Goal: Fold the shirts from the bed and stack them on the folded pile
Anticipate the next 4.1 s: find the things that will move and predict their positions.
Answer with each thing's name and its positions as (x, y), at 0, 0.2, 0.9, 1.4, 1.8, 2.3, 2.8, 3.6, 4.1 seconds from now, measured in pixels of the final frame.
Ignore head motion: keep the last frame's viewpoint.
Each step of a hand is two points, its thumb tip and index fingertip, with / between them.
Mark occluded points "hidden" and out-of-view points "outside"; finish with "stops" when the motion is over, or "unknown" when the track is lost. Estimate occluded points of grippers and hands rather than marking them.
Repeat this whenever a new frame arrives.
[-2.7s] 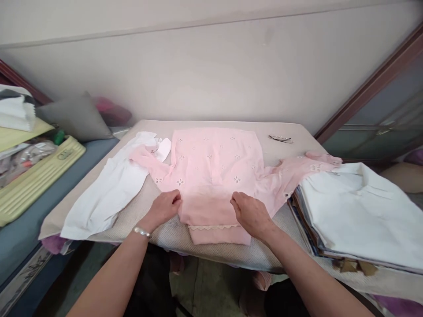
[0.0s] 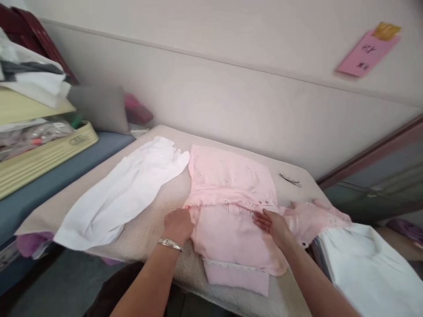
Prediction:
right hand: (261, 207)/(260, 210) (259, 199)/(260, 205) (261, 188)/(258, 186) (265, 198)/(264, 190) (264, 193)/(264, 190) (293, 184)/(294, 183) (290, 180)/(291, 180) (293, 183)/(296, 182) (198, 167)/(202, 162)

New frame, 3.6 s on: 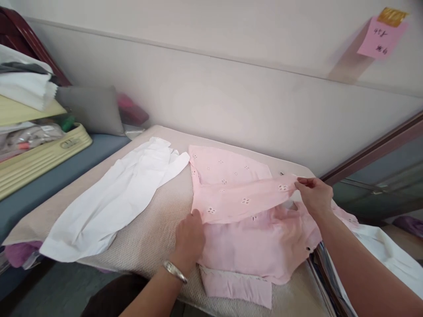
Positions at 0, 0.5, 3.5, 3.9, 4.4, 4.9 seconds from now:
pink eyelet shirt: (235, 210) (236, 200) (241, 208) (235, 207) (241, 208) (245, 209)
left hand: (196, 224)/(197, 219) (191, 233)/(199, 224) (209, 248)/(214, 247) (196, 239)/(199, 237) (188, 231)/(190, 232) (204, 264)/(192, 263)
right hand: (296, 183)/(298, 182) (196, 168)/(200, 162) (205, 157)/(206, 154) (235, 179)/(235, 179) (276, 212)/(276, 213) (273, 208)/(273, 207)

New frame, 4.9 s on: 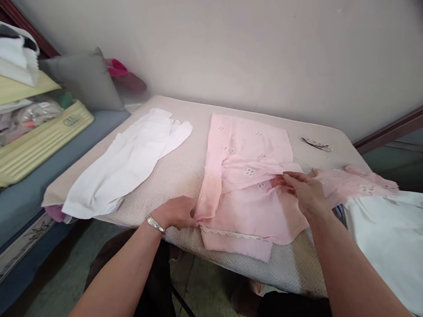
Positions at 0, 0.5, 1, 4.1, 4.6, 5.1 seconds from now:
left hand: (201, 225)/(189, 224) (202, 221)/(191, 220) (190, 221)/(189, 221) (220, 173)/(215, 160) (232, 188)/(228, 170) (235, 194)/(232, 183)
right hand: (283, 175)/(282, 173) (288, 171)/(294, 161) (296, 170)/(309, 158) (310, 166)/(318, 165) (311, 161)/(317, 155) (309, 179)/(310, 175)

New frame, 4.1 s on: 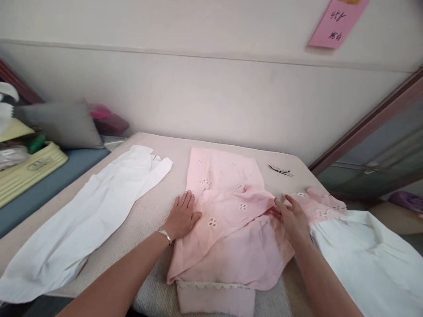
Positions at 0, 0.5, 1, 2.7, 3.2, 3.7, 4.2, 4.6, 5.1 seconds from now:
pink eyelet shirt: (225, 216) (224, 213) (225, 215) (222, 215) (221, 216) (221, 217) (216, 208) (218, 205) (217, 201)
left hand: (201, 210)/(196, 195) (212, 226)/(208, 206) (215, 234)/(213, 220) (212, 249)/(212, 222) (211, 249)/(212, 222) (209, 250)/(211, 221) (202, 239)/(209, 209) (203, 240)/(209, 223) (212, 235)/(215, 220)
right hand: (277, 197)/(284, 194) (275, 194)/(279, 187) (280, 209)/(279, 205) (268, 205)/(267, 215) (264, 198)/(272, 208) (255, 154)/(253, 157) (212, 157)/(212, 156) (215, 151)/(216, 150) (201, 150)/(201, 145)

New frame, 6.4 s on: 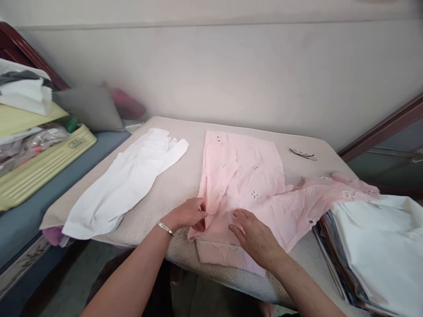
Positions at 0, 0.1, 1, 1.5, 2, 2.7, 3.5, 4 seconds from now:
left hand: (207, 216)/(207, 215) (200, 217)/(200, 214) (201, 195)/(207, 187) (213, 182)/(207, 175) (221, 168)/(214, 158) (221, 168)/(213, 158) (234, 156)/(228, 151) (239, 167)/(235, 157)
right hand: (233, 224)/(232, 219) (228, 225)/(227, 224) (194, 275)/(188, 236) (195, 251)/(189, 236) (191, 243)/(191, 235) (193, 246)/(191, 235) unknown

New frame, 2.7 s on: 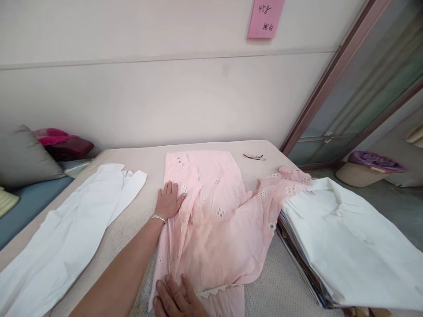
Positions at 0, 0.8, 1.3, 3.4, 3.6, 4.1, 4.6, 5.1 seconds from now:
pink eyelet shirt: (205, 220) (207, 219) (207, 217) (199, 211) (198, 212) (198, 213) (195, 206) (195, 214)
left hand: (184, 194)/(176, 184) (195, 178)/(189, 173) (201, 187)/(196, 177) (200, 169)/(196, 166) (199, 160)/(196, 160) (221, 163)/(223, 164) (261, 177)/(262, 176) (128, 189)/(137, 184)

